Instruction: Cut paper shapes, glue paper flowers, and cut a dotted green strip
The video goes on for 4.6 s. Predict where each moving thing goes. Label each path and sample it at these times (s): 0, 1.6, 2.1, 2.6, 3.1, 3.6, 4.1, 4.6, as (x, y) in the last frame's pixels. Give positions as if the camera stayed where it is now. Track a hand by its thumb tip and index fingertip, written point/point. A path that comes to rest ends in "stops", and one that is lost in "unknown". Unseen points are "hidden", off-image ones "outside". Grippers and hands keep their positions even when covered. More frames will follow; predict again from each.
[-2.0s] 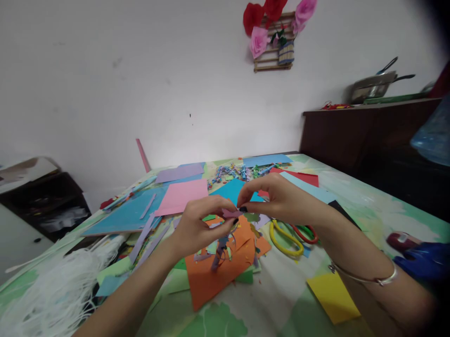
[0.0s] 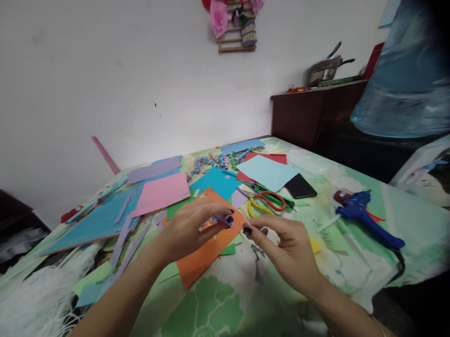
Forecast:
purple paper flower hanging ornament: (219, 222) (214, 224) (216, 226) (220, 231) (222, 234) stops
string of paper flowers with purple tassel: (257, 255) (290, 255) stops
blue hot glue gun: (362, 213) (419, 201) (376, 244) (341, 257) (306, 269) (307, 272) (304, 273) (301, 275)
left hand: (225, 224)/(232, 215) (216, 227)/(229, 225) (219, 230)/(230, 225) (218, 231)/(232, 229) (221, 233)/(237, 233) stops
right hand: (251, 227)/(247, 232) (394, 211)/(386, 218) (363, 250)/(335, 255) unknown

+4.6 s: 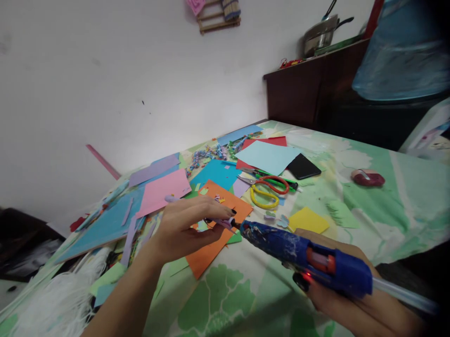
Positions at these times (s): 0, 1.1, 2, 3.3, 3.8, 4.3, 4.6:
purple paper flower hanging ornament: (221, 223) (220, 220) (222, 221) (216, 215) stops
blue hot glue gun: (307, 256) (301, 248) (297, 246) hidden (416, 177) (406, 185) (406, 185)
left hand: (224, 220)/(238, 220) (221, 218)/(230, 217) (223, 219)/(234, 218) (219, 215)/(231, 211) (222, 215)/(234, 213) (218, 215)/(231, 211) (217, 216)/(230, 211)
right hand: (295, 278)/(300, 275) (291, 262)/(306, 283) (294, 264)/(297, 277) unknown

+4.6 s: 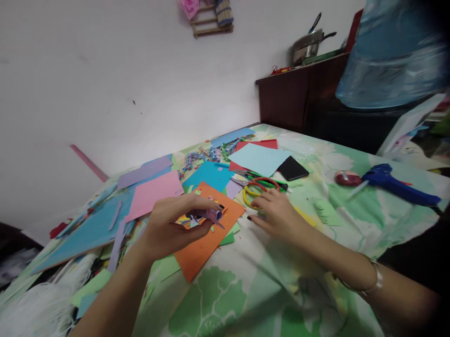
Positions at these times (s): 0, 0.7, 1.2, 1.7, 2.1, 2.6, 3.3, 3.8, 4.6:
purple paper flower hanging ornament: (210, 215) (215, 220) (216, 221) (218, 222) (219, 221) (217, 222) (216, 223) (215, 223) (212, 223)
string of paper flowers with purple tassel: (279, 236) (261, 243) (260, 235) hidden hidden hidden (234, 245) stops
left hand: (209, 217)/(222, 212) (216, 220)/(228, 214) (217, 223)/(226, 216) (219, 223)/(229, 216) (219, 223)/(230, 217) (218, 222)/(229, 218) (214, 224)/(224, 216) (212, 226)/(223, 216) (211, 226)/(220, 215)
right hand: (254, 215)/(255, 212) (257, 219)/(251, 224) (242, 224)/(236, 227) (239, 224)/(234, 227) (241, 220)/(234, 228) (241, 222)/(231, 230) (246, 231)/(228, 231) (242, 225)/(227, 231) (251, 204)/(249, 200)

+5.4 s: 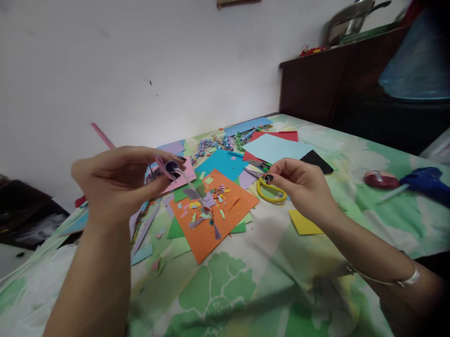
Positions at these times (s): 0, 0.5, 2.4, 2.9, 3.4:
purple paper flower hanging ornament: (169, 170) (160, 169) (173, 187) (173, 189) (187, 192)
string of paper flowers with purple tassel: (204, 204) (200, 196) hidden hidden hidden
red and yellow scissors: (269, 185) (269, 185) (268, 185) (254, 181) (254, 200)
left hand: (178, 173)/(174, 158) (166, 173)/(159, 161) (178, 189)/(173, 182) (177, 189)/(178, 181) (186, 192)/(189, 183)
right hand: (266, 175)/(271, 180) (248, 159)/(251, 163) (270, 189)/(268, 177) (250, 183)/(251, 189) (258, 201)/(235, 209)

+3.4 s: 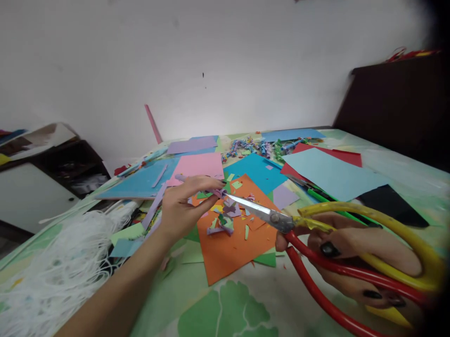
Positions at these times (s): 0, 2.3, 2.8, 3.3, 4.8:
purple paper flower hanging ornament: (219, 197) (227, 203) (227, 205) (226, 203) (226, 201)
red and yellow scissors: (327, 248) (330, 254) (334, 255) (334, 253) (329, 247)
left hand: (217, 195)/(225, 188) (223, 201)/(230, 195) stops
right hand: (324, 247)/(279, 243) (306, 244)/(303, 271) (309, 238)/(270, 250) (303, 229)/(271, 249) (304, 229)/(344, 276)

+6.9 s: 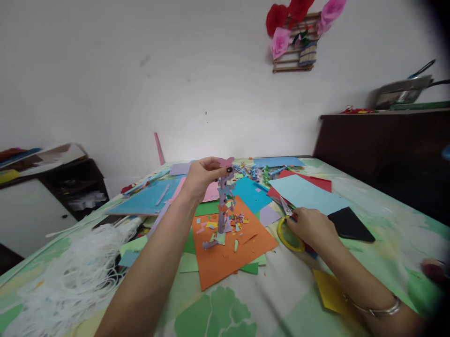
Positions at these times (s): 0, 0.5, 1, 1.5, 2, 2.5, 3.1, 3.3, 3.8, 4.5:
purple paper flower hanging ornament: (223, 195) (229, 195) (237, 198) (229, 201) (227, 199) (227, 197) (239, 200) (239, 201) (238, 201) (235, 192)
red and yellow scissors: (292, 228) (305, 234) stops
left hand: (231, 169)/(227, 164) (230, 167)/(229, 163) (235, 175)/(234, 171) (234, 176)/(235, 171) (232, 176)/(232, 170) (231, 170)/(228, 164) (244, 177)/(241, 170) (245, 177)/(241, 170) (245, 177)/(241, 170) (229, 166)/(223, 165)
right hand: (291, 218)/(295, 220) (239, 217)/(234, 199) (245, 219)/(241, 205) (267, 200)/(259, 196) (264, 203)/(257, 200) (247, 219)/(246, 212) (247, 213)/(248, 211) (246, 215)/(247, 212) (250, 210)/(249, 209) (238, 229)/(236, 213)

